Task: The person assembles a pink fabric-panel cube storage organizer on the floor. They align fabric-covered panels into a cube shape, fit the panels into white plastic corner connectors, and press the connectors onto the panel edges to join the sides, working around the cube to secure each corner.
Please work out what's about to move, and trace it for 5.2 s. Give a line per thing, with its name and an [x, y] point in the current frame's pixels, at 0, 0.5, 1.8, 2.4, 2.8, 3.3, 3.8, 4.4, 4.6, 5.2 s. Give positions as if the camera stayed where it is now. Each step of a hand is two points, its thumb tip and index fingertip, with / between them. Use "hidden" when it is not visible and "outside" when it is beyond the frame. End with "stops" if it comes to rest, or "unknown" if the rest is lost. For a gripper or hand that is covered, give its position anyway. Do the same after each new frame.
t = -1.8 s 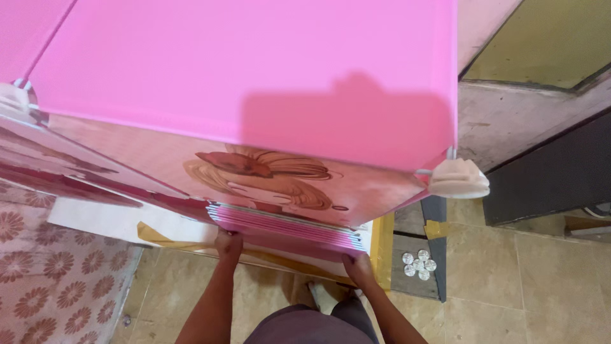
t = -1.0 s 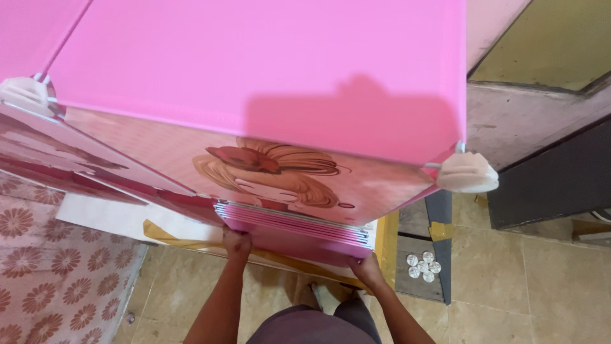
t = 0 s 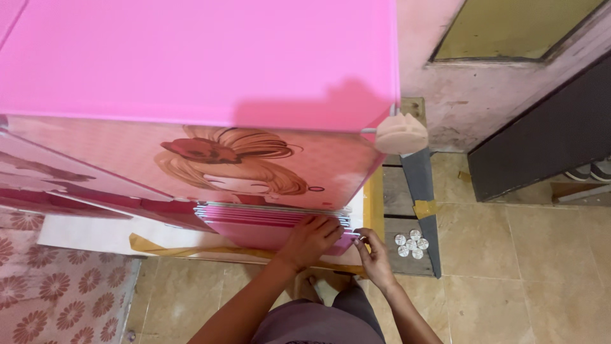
pink square panel: [280, 238] [329, 244] [451, 175] [403, 183] [396, 181] stops
left hand: [332, 241]/[340, 231] [338, 242]/[349, 230] [441, 181]/[450, 162] [368, 217]/[351, 224] [361, 215]/[355, 219] [361, 216]/[356, 218] [361, 215]/[355, 215] [353, 233]/[330, 230] stops
right hand: [356, 242]/[357, 234] [402, 243]/[402, 233] [507, 180]/[503, 187] [452, 179]/[452, 169] [444, 178]/[444, 171] [442, 179]/[442, 172] [438, 182]/[441, 175] [441, 183]/[441, 176] stops

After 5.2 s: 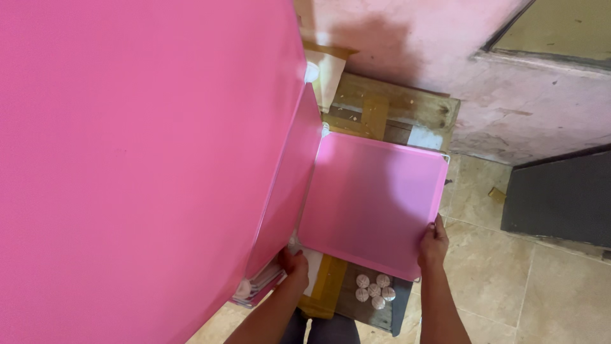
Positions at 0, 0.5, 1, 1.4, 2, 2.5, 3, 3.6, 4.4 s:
round white plastic connector: [383, 280] [383, 280] [383, 280] [383, 280] [383, 280] [383, 280] [383, 280] [393, 281] [395, 263]
left hand: [300, 255]/[278, 243] [299, 255]/[279, 243] [300, 254]/[281, 243] [299, 256]/[282, 244] [299, 255]/[284, 244] [297, 255]/[284, 244] [306, 258]/[294, 245] [369, 255]/[373, 242] [381, 255]/[382, 249]
right hand: [430, 223]/[435, 210] [429, 224]/[435, 212] [429, 223]/[433, 211] [424, 224]/[429, 212] [418, 229]/[431, 220] [410, 233]/[434, 218] [410, 232]/[425, 214] [382, 286]/[387, 272] [392, 270]/[394, 253]

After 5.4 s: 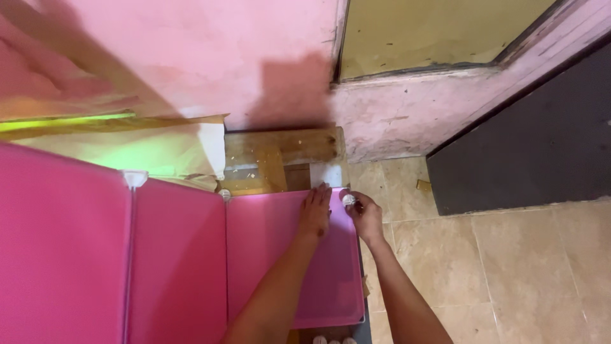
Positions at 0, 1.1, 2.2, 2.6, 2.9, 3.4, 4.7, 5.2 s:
round white plastic connector: [348, 201] [352, 184] [350, 186] [351, 185] [349, 186] [350, 187] [352, 188] [348, 183]
left hand: [328, 211]/[329, 189] [330, 196]/[330, 189] [333, 194]/[333, 193] [333, 192]/[333, 191] [333, 192]/[334, 191] [333, 193]/[333, 192] [334, 193]/[333, 192] [324, 218]/[329, 204]
right hand: [349, 208]/[352, 194] [356, 189]/[353, 175] [354, 189]/[351, 175] [355, 191]/[355, 177] [353, 194]/[353, 178] [357, 194]/[356, 178] [352, 196]/[363, 177] [347, 227]/[350, 211]

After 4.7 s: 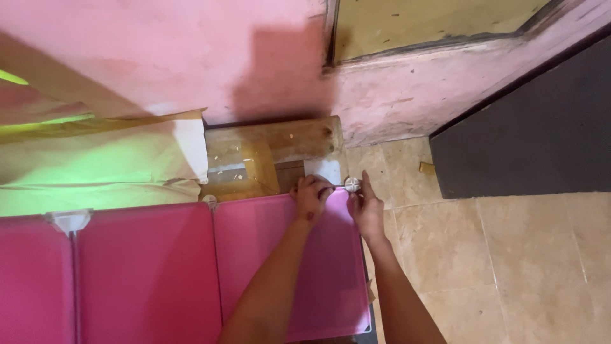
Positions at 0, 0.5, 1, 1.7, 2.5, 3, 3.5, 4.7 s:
left hand: [332, 191]/[331, 190] [321, 218]/[327, 203] [311, 273]/[317, 260] outside outside outside outside outside/[224, 330]
right hand: [353, 196]/[364, 174] [348, 230]/[350, 213] [324, 285]/[322, 268] outside outside outside outside outside

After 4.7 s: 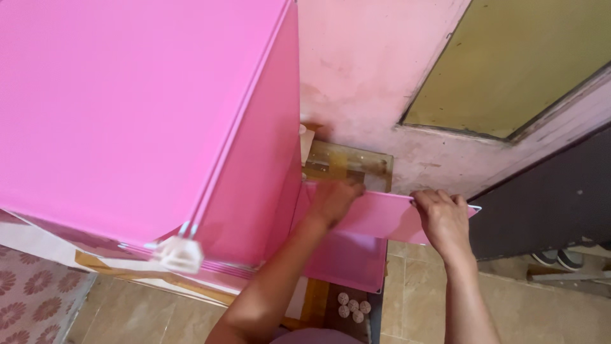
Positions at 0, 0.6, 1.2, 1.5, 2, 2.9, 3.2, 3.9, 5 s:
pink square panel: [387, 214] [375, 172] [367, 165] [366, 164] stops
left hand: [356, 193]/[359, 192] [330, 145]/[336, 145] [328, 140]/[332, 141] [325, 140]/[332, 141] [328, 137]/[334, 137] stops
right hand: [415, 203]/[413, 197] [404, 163]/[404, 161] [397, 156]/[395, 149] [395, 155]/[394, 150] [397, 156]/[395, 152] stops

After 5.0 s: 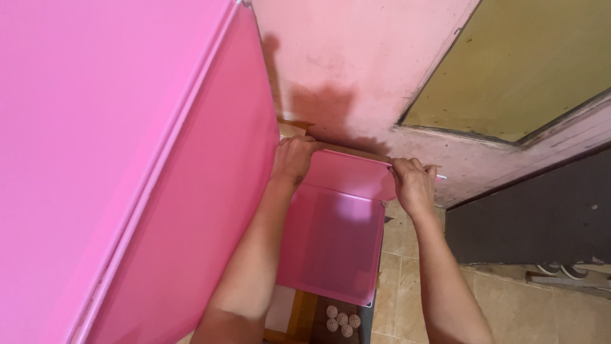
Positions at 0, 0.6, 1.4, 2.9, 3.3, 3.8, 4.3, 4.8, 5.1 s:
pink square panel: [351, 176] [350, 178] [350, 179] [348, 179] [353, 178] [357, 178] [357, 176] [360, 179] [364, 177]
left hand: [310, 149]/[323, 145] [307, 150]/[319, 146] [301, 154]/[310, 152] [302, 170]/[305, 140] [286, 169]/[287, 139] [284, 167]/[290, 138] [290, 155]/[288, 133] [291, 148]/[286, 148] [289, 146]/[287, 144]
right hand: [391, 168]/[391, 167] [387, 170]/[384, 162] [388, 172]/[383, 169] [356, 174]/[356, 160] [343, 168]/[331, 155] [345, 167]/[333, 155] [331, 167]/[330, 156] [309, 158]/[303, 152] [310, 158]/[305, 153]

